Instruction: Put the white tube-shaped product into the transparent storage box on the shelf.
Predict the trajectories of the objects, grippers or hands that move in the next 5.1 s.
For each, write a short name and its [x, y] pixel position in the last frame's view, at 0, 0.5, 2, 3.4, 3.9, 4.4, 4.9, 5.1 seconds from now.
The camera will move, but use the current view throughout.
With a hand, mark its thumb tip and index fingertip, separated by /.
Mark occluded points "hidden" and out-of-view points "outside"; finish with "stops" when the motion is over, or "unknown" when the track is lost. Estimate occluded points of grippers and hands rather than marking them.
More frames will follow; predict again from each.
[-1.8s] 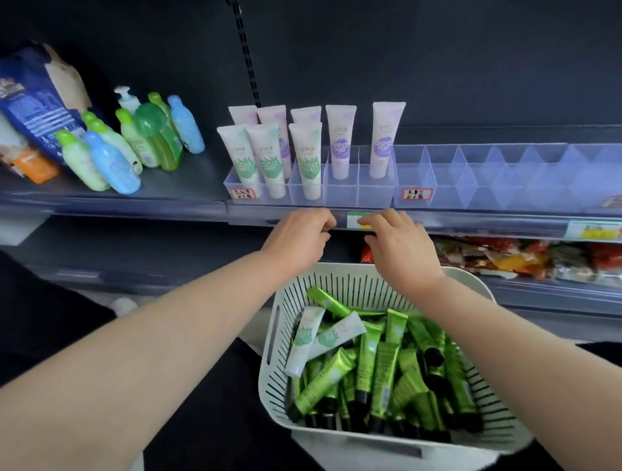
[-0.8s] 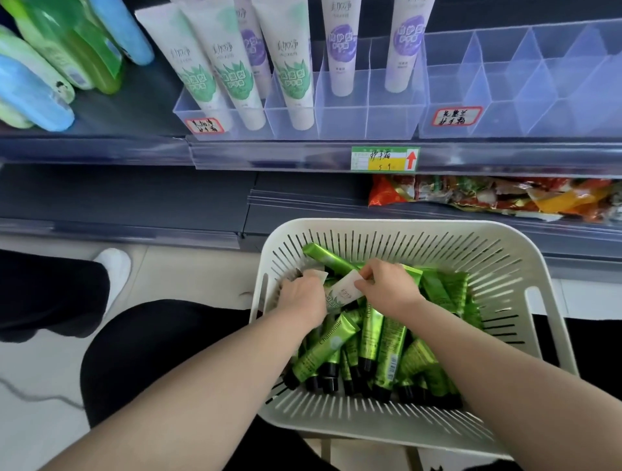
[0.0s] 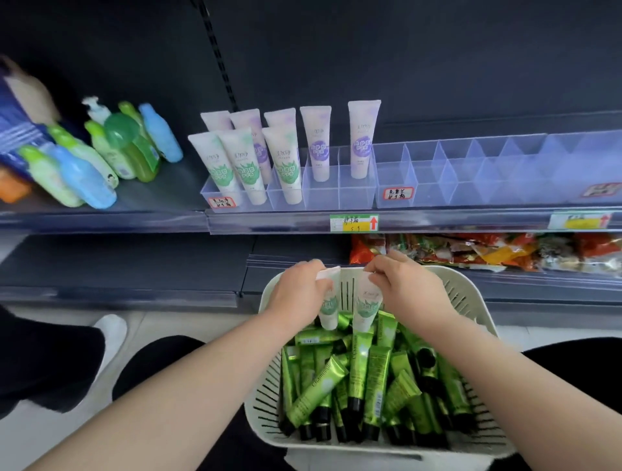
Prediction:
white tube with green leaf print: [329, 297] [323, 153] [319, 155] [246, 157] stops
white tube with green leaf print: [366, 304] [379, 182] [356, 157] [285, 154] stops
transparent divided storage box: [294, 186] [294, 186] [294, 186] [292, 177] [290, 177] [277, 176] [238, 178] [232, 178]
left hand: [330, 278]/[322, 282] [310, 118]/[319, 116] [294, 117]/[317, 98] [272, 222]/[289, 179] [273, 211]/[286, 181] [260, 214]/[273, 180] [227, 217]/[234, 185] [221, 218]/[228, 184]
right hand: [371, 270]/[364, 270] [392, 135]/[382, 136] [361, 129]/[357, 100] [358, 214]/[345, 180] [360, 217]/[342, 181] [342, 220]/[328, 184] [305, 216]/[291, 184] [298, 215]/[284, 184]

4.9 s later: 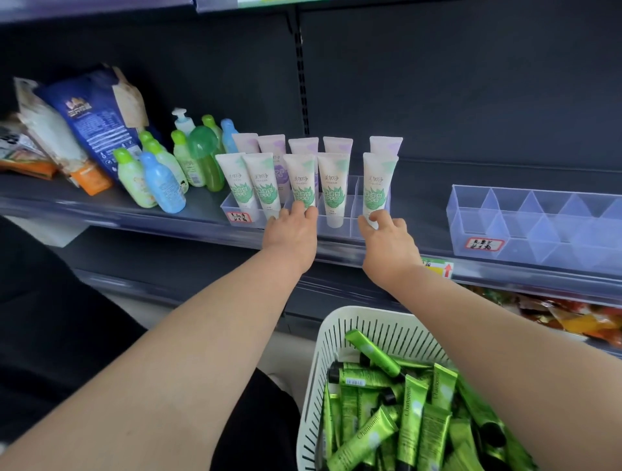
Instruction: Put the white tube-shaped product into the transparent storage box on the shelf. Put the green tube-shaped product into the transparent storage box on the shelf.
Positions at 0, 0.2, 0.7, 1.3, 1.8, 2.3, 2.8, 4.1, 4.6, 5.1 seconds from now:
transparent divided storage box: [311, 205] [304, 203] [296, 207] stops
transparent divided storage box: [544, 228] [544, 228] [544, 228] [537, 225] [501, 222] [470, 220] [479, 224] stops
green tube with black cap: [362, 441] [362, 441] [362, 441] [362, 441] [362, 441] [362, 441] [362, 441] [353, 454] [422, 348] [590, 187]
green tube with black cap: [433, 439] [433, 439] [433, 439] [433, 439] [433, 439] [433, 439] [433, 439] [443, 419] [486, 358] outside
left hand: [295, 243]/[307, 211] [289, 243]/[301, 209] [319, 242]/[325, 210] [487, 256]/[510, 219] [428, 257]/[455, 215] [398, 254]/[417, 211] [413, 305]/[431, 293] [375, 421]/[373, 414] [429, 325]/[437, 321] [581, 156]/[600, 148]
right hand: [377, 254]/[365, 218] [369, 252]/[357, 217] [389, 254]/[376, 211] [568, 281]/[576, 228] [505, 274]/[505, 222] [470, 268]/[461, 218] [490, 335]/[467, 303] [451, 388]/[449, 382] [499, 332]/[493, 318] outside

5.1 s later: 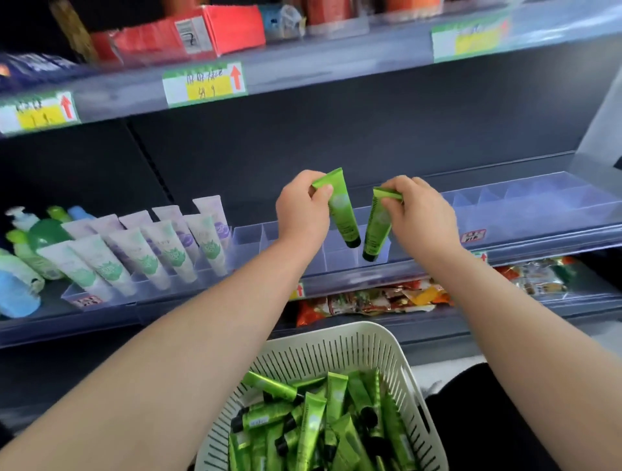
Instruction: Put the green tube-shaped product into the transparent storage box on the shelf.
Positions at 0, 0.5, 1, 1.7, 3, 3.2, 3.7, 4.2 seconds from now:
green tube with black cap: [341, 207] [356, 189] [354, 201] stops
green tube with black cap: [379, 223] [383, 184] [374, 186] [369, 205] stops
green tube with black cap: [310, 430] [310, 430] [310, 430] [310, 430] [310, 430] [311, 431] [322, 406] [301, 377]
green tube with black cap: [335, 396] [335, 396] [335, 396] [335, 396] [335, 396] [334, 407] [335, 393] [340, 362]
left hand: [322, 189]/[330, 183] [345, 167]/[356, 166] [340, 176]/[348, 169] [340, 195]/[339, 177] [296, 396]/[303, 389] [296, 398]/[302, 387] [314, 419]/[313, 385] [302, 348]/[304, 351]
right hand: [388, 192]/[383, 185] [389, 156]/[386, 152] [378, 157]/[375, 152] [371, 184]/[367, 173] [335, 391]/[338, 367] [329, 397]/[338, 364] [336, 377]/[330, 367] [345, 345]/[337, 332]

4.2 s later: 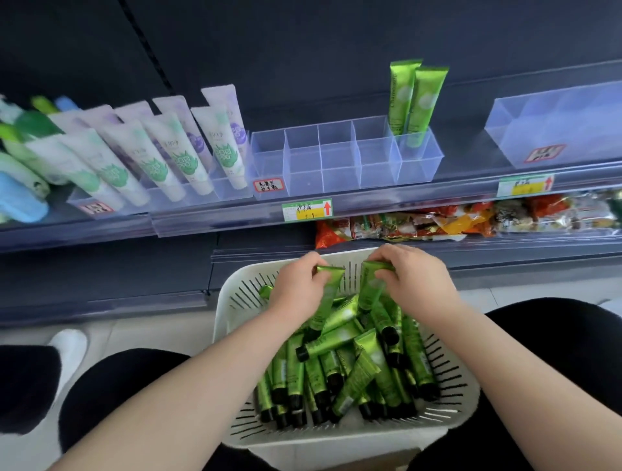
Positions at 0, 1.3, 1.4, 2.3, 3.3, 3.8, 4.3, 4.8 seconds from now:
green tube with black cap: [326, 296] [366, 95] [366, 101] stops
green tube with black cap: [370, 285] [410, 92] [409, 91] [379, 111] stops
green tube with black cap: [335, 318] [335, 318] [335, 318] [335, 318] [335, 318] [348, 308] [345, 322] [321, 326]
left hand: [329, 269]/[330, 271] [355, 67]/[363, 64] [357, 74]/[366, 72] [342, 92]/[350, 82] [330, 242]/[341, 238] [354, 332]/[350, 330] [321, 305]/[323, 306] [296, 301]/[304, 302]
right hand: [378, 268]/[369, 255] [431, 50]/[420, 41] [430, 49]/[420, 41] [394, 84]/[380, 66] [379, 254]/[362, 241] [387, 318]/[379, 308] [385, 358]/[382, 332] [346, 330]/[352, 303]

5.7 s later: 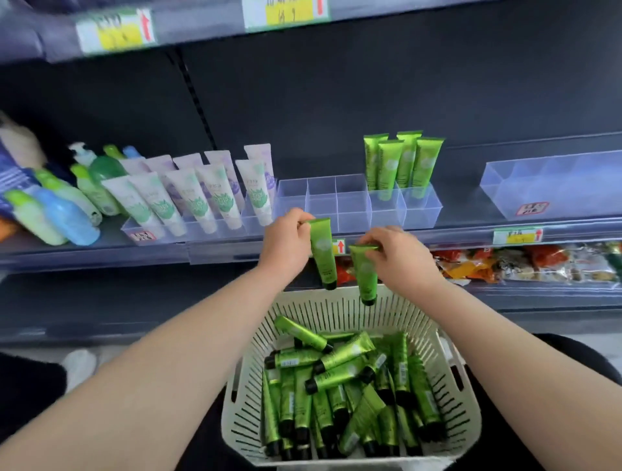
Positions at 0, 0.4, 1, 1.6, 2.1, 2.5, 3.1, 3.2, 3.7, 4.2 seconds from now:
green tube with black cap: [324, 253] [334, 148] [345, 163] [339, 162] stops
green tube with black cap: [365, 274] [388, 171] [381, 164] [358, 147] [351, 171] stops
green tube with black cap: [337, 375] [337, 375] [337, 375] [337, 375] [337, 375] [337, 375] [337, 375] [337, 375] [337, 375] [350, 367]
green tube with black cap: [361, 420] [361, 420] [361, 420] [361, 420] [361, 420] [361, 420] [361, 420] [361, 420] [359, 419] [376, 362]
left hand: [302, 223]/[314, 221] [303, 129]/[315, 122] [325, 139]/[339, 140] [317, 140]/[322, 129] [318, 157]/[325, 147] [315, 167]/[323, 158] [335, 318]/[340, 313] [331, 338]/[336, 334] [324, 352]/[329, 348] [330, 378]/[335, 367]
right hand: [368, 250]/[358, 242] [399, 142]/[386, 135] [392, 136]/[381, 129] [367, 120]/[357, 112] [362, 148]/[355, 139] [364, 158]/[355, 147] [358, 350]/[363, 347] [358, 375]/[364, 370] [381, 397]/[355, 397] [384, 344]/[377, 338]

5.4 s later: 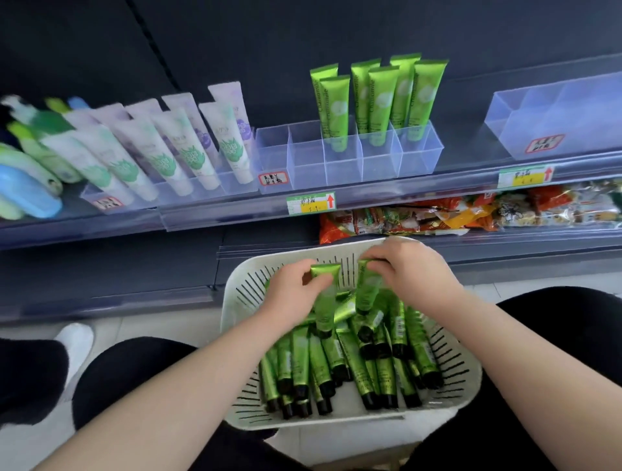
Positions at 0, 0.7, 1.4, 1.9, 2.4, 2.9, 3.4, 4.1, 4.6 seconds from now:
green tube with black cap: [326, 299] [290, 91] [294, 105] [287, 110] stops
green tube with black cap: [367, 286] [345, 103] [325, 100] [303, 108] [303, 120] stops
green tube with black cap: [344, 309] [344, 309] [344, 309] [344, 309] [344, 309] [344, 309] [344, 309] [358, 297] [352, 302]
left hand: [332, 275]/[329, 278] [272, 52]/[280, 46] [271, 79]/[278, 56] [253, 121]/[275, 111] [260, 133]/[280, 126] [292, 198]/[310, 195] [308, 294]/[321, 290] [340, 310]/[350, 300] [325, 314]/[338, 302]
right hand: [368, 259]/[357, 256] [351, 49]/[335, 49] [327, 46]/[313, 44] [302, 67]/[291, 65] [306, 78]/[291, 67] [341, 192]/[329, 186] [401, 299]/[384, 283] [394, 313]/[388, 279] [376, 303]/[384, 296]

